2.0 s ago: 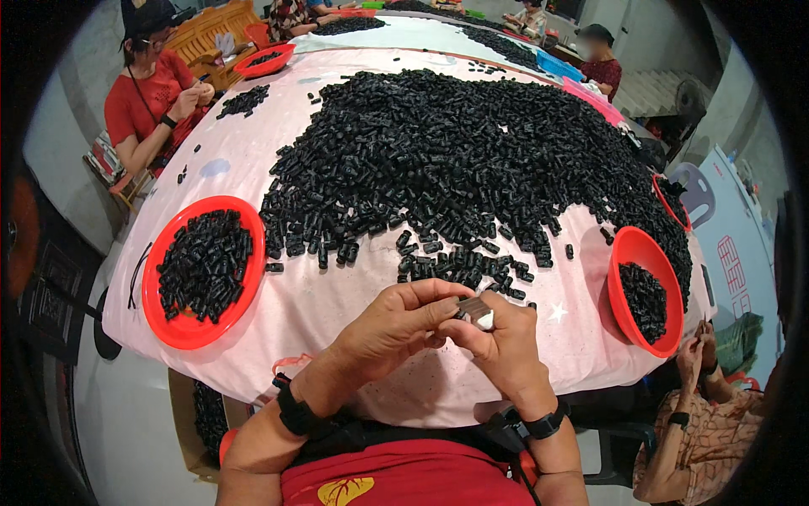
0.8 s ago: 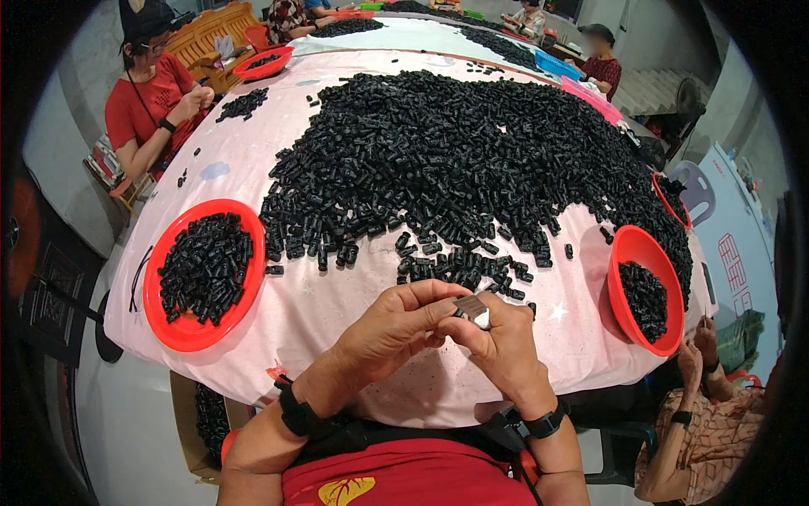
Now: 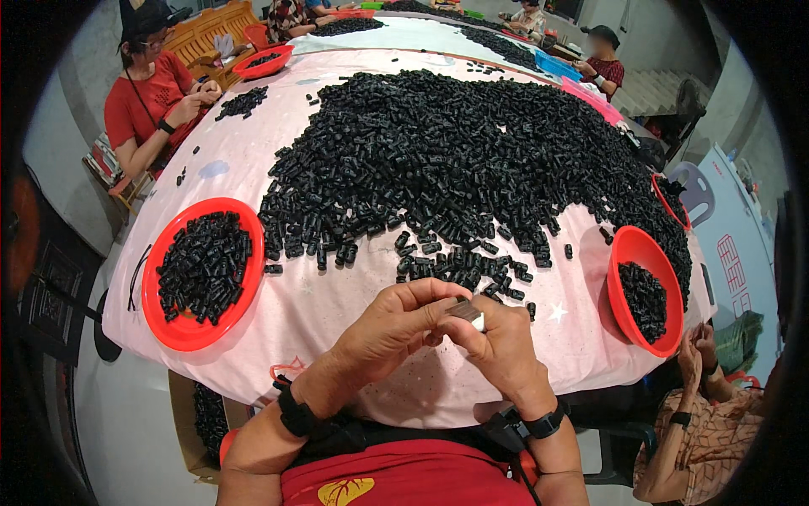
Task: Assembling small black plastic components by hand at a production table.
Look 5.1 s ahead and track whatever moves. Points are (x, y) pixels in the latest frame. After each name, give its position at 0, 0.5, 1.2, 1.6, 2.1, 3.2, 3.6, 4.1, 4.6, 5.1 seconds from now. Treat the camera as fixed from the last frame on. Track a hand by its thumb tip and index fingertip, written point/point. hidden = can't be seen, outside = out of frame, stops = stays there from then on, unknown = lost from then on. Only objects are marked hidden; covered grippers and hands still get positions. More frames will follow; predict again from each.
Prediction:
small metal blade with white-wrapped handle: (470, 315) (510, 311) (523, 309) (517, 302) (518, 302) (492, 312) (502, 316) (511, 314) (480, 314) (480, 317)
small black plastic component: (457, 317) (456, 319) (436, 287) (203, 236) hidden hidden hidden hidden hidden hidden
small black plastic component: hidden hidden hidden hidden hidden (447, 308) (458, 309) (463, 317) (460, 318) (461, 309)
left hand: (451, 305)/(465, 295) (454, 304)/(469, 297) (427, 275)/(443, 272) (197, 232)/(203, 229) (319, 213)/(327, 205) (443, 298)/(463, 288) (450, 307)/(464, 292) (457, 312)/(473, 299) (448, 308)/(469, 298) (448, 309)/(467, 298)
right hand: (440, 327)/(459, 316) (462, 312)/(473, 298) (490, 292)/(482, 303) (488, 290)/(482, 306) (490, 285)/(483, 303) (444, 326)/(458, 312) (454, 317)/(463, 302) (470, 308)/(471, 297) (444, 335)/(466, 319) (443, 335)/(470, 321)

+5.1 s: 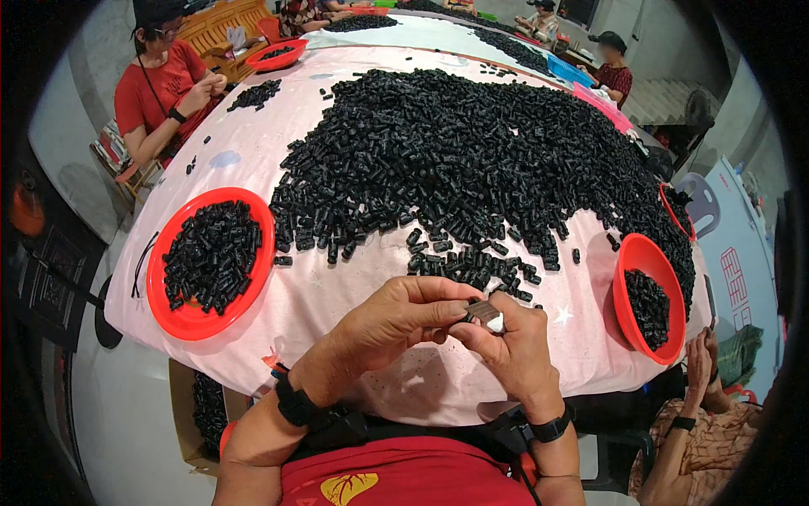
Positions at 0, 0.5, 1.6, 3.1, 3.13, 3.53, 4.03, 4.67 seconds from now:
small metal blade with white-wrapped handle: (489, 316) (487, 316) (507, 317) (513, 307) (513, 308) (512, 308) (510, 302) (521, 300)
small black plastic component: (471, 307) (470, 310) (471, 306) (484, 295) (484, 296) (483, 297) (477, 291) (482, 288)
left hand: (459, 306)/(477, 297) (461, 307)/(476, 299) (461, 306)/(469, 298) (566, 454)/(563, 451) (565, 453)/(563, 450) (532, 457)/(545, 449) (504, 460)/(528, 446) (479, 301)/(475, 287)
right hand: (452, 332)/(479, 319) (451, 333)/(481, 323) (466, 317)/(477, 301) (481, 305)/(483, 298) (481, 304)/(482, 298) (479, 306)/(482, 302) (478, 299)/(479, 295) (490, 294)/(483, 294)

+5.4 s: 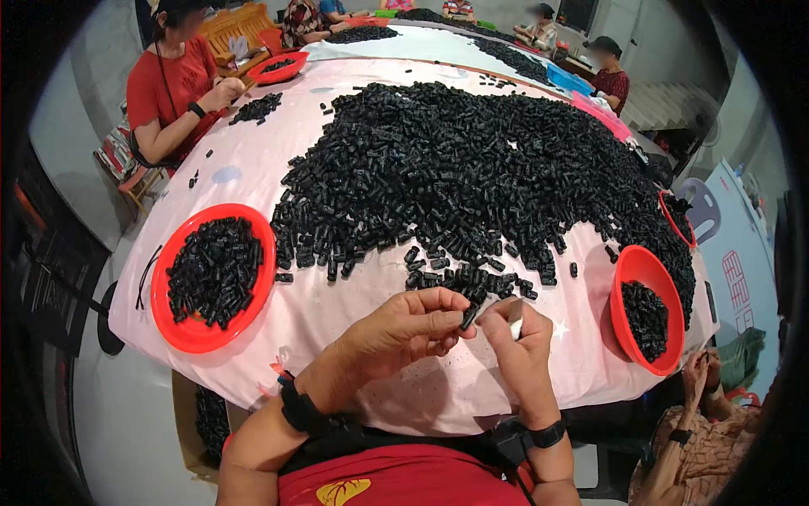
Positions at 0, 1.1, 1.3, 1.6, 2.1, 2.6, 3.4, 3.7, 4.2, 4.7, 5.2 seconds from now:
small metal blade with white-wrapped handle: (516, 323) (485, 325) (480, 327) (478, 330) (512, 324) (504, 333) (495, 327) (485, 322) (480, 325) (500, 332) (511, 322)
right hand: (483, 316)/(481, 319) (451, 337)/(471, 328) (449, 338)/(468, 328) (450, 338)/(466, 327) (472, 321)/(478, 304) (459, 330)/(472, 310) (453, 336)/(470, 328) (448, 339)/(467, 326) (447, 339)/(462, 323) (466, 325)/(478, 312) (478, 314)/(478, 303)

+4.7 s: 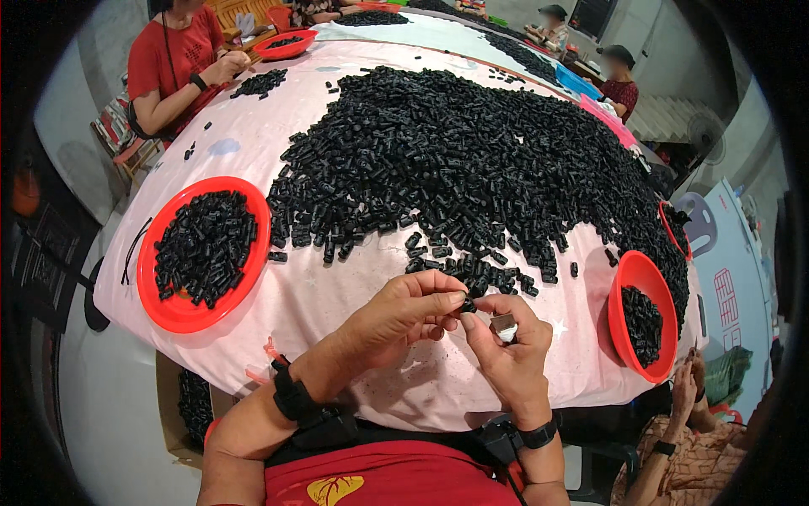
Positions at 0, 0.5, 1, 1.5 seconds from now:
small metal blade with white-wrapped handle: (504, 328) (516, 319) (523, 319) (491, 317)
left hand: (456, 295)/(465, 292) (463, 307)/(472, 306) stops
right hand: (470, 318)/(483, 306) (484, 308)/(484, 296) (484, 311)/(487, 306) (455, 330)/(471, 321)

